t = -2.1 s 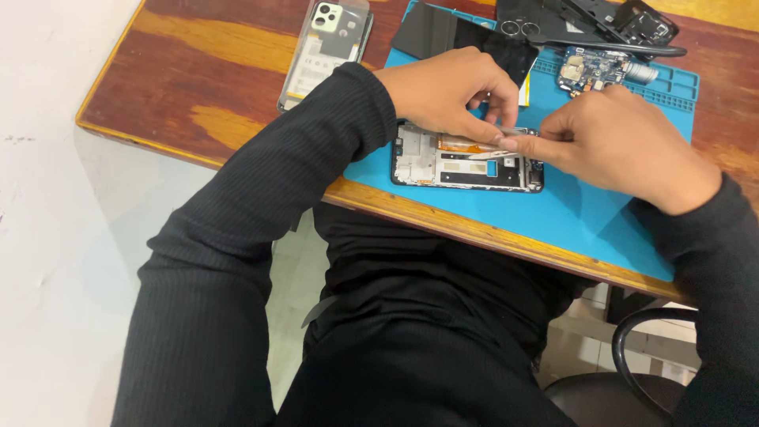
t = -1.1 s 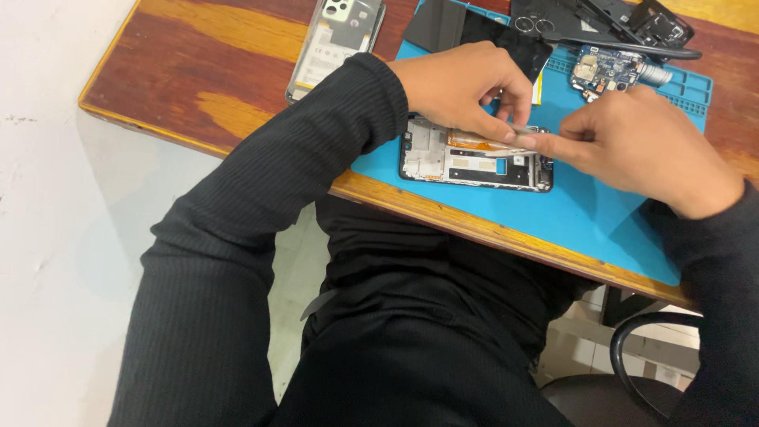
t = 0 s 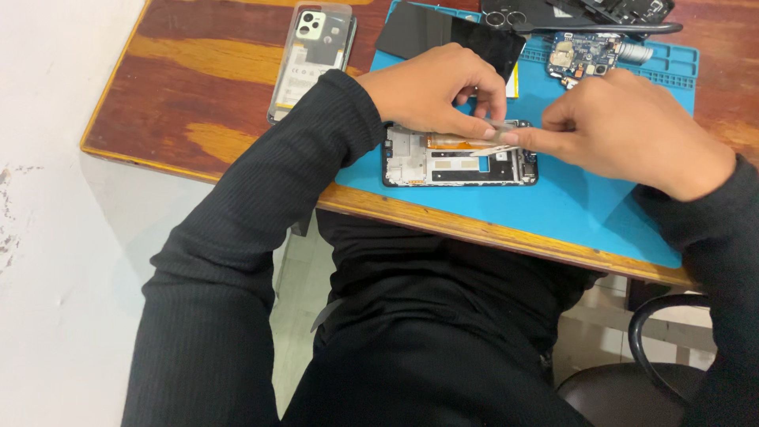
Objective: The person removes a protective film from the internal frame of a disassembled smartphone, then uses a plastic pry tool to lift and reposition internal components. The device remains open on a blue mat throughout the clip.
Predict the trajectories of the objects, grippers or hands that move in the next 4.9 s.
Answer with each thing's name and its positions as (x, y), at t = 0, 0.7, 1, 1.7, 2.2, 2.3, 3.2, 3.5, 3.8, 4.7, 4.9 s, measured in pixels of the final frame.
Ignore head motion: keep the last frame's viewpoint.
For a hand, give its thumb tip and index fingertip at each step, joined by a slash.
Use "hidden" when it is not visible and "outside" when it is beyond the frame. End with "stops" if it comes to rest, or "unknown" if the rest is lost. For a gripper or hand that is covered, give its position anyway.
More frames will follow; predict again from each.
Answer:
metal tweezers: (493, 149) (483, 148) (481, 149) (486, 149) (484, 150) (492, 151) (509, 147) (517, 147) (513, 146) stops
right hand: (512, 144)/(566, 151) (504, 140)/(555, 144) (500, 139)/(547, 143) (506, 144)/(559, 151) (505, 141)/(557, 145) (512, 146)/(568, 152) (534, 141)/(579, 140) (540, 144)/(578, 135) (532, 141)/(572, 134) (538, 142)/(579, 139) (535, 143)/(581, 137)

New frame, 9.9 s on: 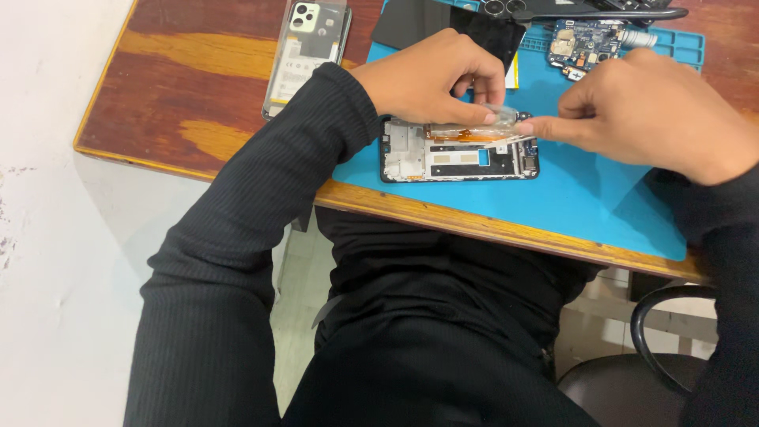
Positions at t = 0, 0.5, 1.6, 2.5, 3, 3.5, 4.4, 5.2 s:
metal tweezers: (510, 140) (508, 140) (516, 141) (514, 139) (512, 140) (508, 140) (499, 142) (488, 142)
right hand: (535, 135)/(583, 130) (537, 135)/(585, 131) (538, 135)/(584, 125) (542, 134)/(584, 129) (536, 135)/(581, 128) (540, 135)/(586, 128) (528, 138)/(580, 135) (509, 134)/(571, 142)

